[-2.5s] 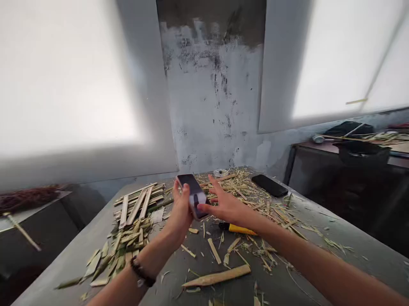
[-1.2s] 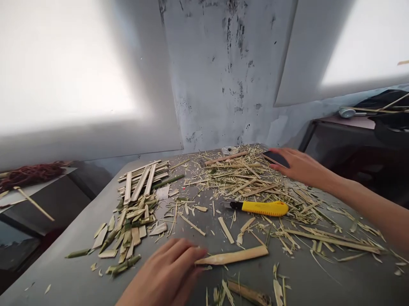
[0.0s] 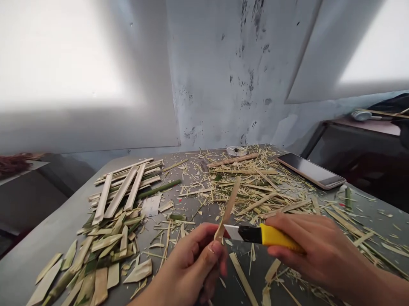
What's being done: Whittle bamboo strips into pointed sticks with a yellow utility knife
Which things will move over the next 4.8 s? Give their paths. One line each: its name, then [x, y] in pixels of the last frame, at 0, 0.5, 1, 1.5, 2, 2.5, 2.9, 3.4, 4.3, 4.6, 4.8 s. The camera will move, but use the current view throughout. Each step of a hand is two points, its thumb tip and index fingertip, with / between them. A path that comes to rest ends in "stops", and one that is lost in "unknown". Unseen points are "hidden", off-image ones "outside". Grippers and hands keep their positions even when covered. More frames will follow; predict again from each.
yellow utility knife: [268, 235] [266, 233] [317, 174] [272, 234] [296, 196] [291, 191] [282, 240] [313, 181] [288, 230] [241, 267] [247, 248]
pale tapered bamboo strip: [224, 219] [230, 227] [230, 237] [227, 227] [232, 235] [249, 256] [232, 234] [238, 243] [240, 250] [225, 272] [230, 267]
left hand: [226, 238]/[227, 248] [232, 242]/[237, 259] [224, 244]/[231, 257] [224, 241]/[228, 261] [228, 252]/[231, 269] [240, 270]/outside [227, 254]/[230, 274] [234, 267]/[235, 294] [246, 269]/[242, 285] [249, 279]/outside [248, 274]/[241, 292]
right hand: [267, 250]/[265, 232] [264, 245]/[273, 238] [306, 180]/[323, 187] [261, 244]/[275, 238] [293, 203]/[301, 199] [285, 199]/[299, 200] [274, 247]/[283, 236] [304, 185]/[315, 191] [260, 234]/[264, 231] [228, 274]/[243, 290] [232, 247]/[240, 259]

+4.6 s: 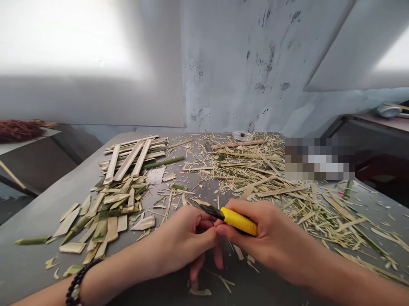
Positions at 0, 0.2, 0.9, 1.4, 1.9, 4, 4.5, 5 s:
yellow utility knife: [231, 218] [242, 201] [255, 209] [263, 214] [294, 167] hidden [255, 192] [270, 168]
pale tapered bamboo strip: [216, 226] [222, 223] [224, 204] [226, 202] [241, 228] [220, 200] [214, 194] [225, 206]
left hand: [237, 234]/[223, 258] [237, 229]/[228, 244] [227, 219]/[220, 234] [227, 219]/[225, 232] [231, 230]/[225, 250] [222, 214]/[225, 225] [218, 205]/[219, 218] [219, 215]/[215, 237]
right hand: [218, 229]/[230, 242] [226, 209]/[231, 221] [251, 208]/[269, 209] [254, 221]/[274, 220] [277, 177]/[298, 182] unknown

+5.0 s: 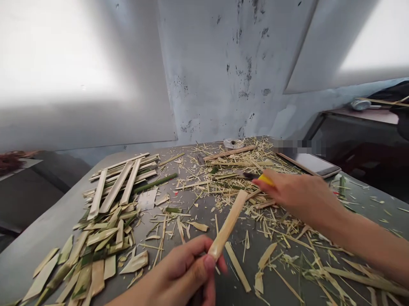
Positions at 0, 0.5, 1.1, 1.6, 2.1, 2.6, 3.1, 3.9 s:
yellow utility knife: [265, 179] [256, 233] [259, 237] [290, 178] [263, 217] [307, 168] [258, 233] [258, 243]
pale tapered bamboo strip: [224, 232] [222, 224] [225, 228] [233, 245] [222, 231] stops
left hand: [218, 247]/[217, 271] [223, 245]/[220, 269] [231, 248]/[224, 272] [238, 274]/[232, 290] [229, 250]/[221, 282] [221, 254]/[221, 271] [222, 248]/[219, 273] [226, 255]/[222, 282]
right hand: [257, 190]/[272, 194] [248, 245]/[264, 240] [251, 249]/[268, 244] [276, 184]/[294, 188] [253, 229]/[271, 226] [288, 173]/[303, 180] [246, 246]/[264, 236] [249, 258]/[265, 246]

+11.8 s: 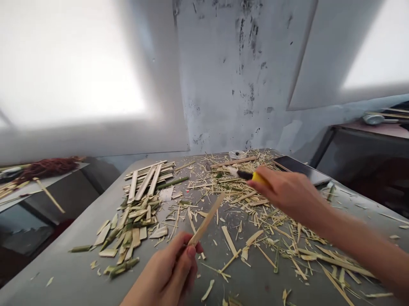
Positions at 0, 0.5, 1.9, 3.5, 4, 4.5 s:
yellow utility knife: [257, 178] [233, 203] [244, 204] [252, 197] [255, 211] [246, 210]
pale tapered bamboo strip: [210, 206] [200, 203] [221, 210] hidden [217, 212] hidden
right hand: [253, 183]/[266, 186] [222, 207]/[236, 210] [236, 209]/[249, 209] [246, 194]/[264, 199] [245, 218]/[258, 216] [236, 216]/[253, 214]

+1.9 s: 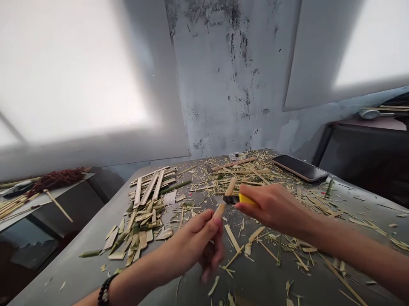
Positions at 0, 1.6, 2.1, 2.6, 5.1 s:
yellow utility knife: [243, 201] [252, 194] [255, 207] [247, 207] [273, 174]
right hand: [236, 205]/[250, 205] [245, 192]/[264, 196] [245, 213]/[259, 212] [237, 212]/[254, 210] [261, 177]/[264, 179]

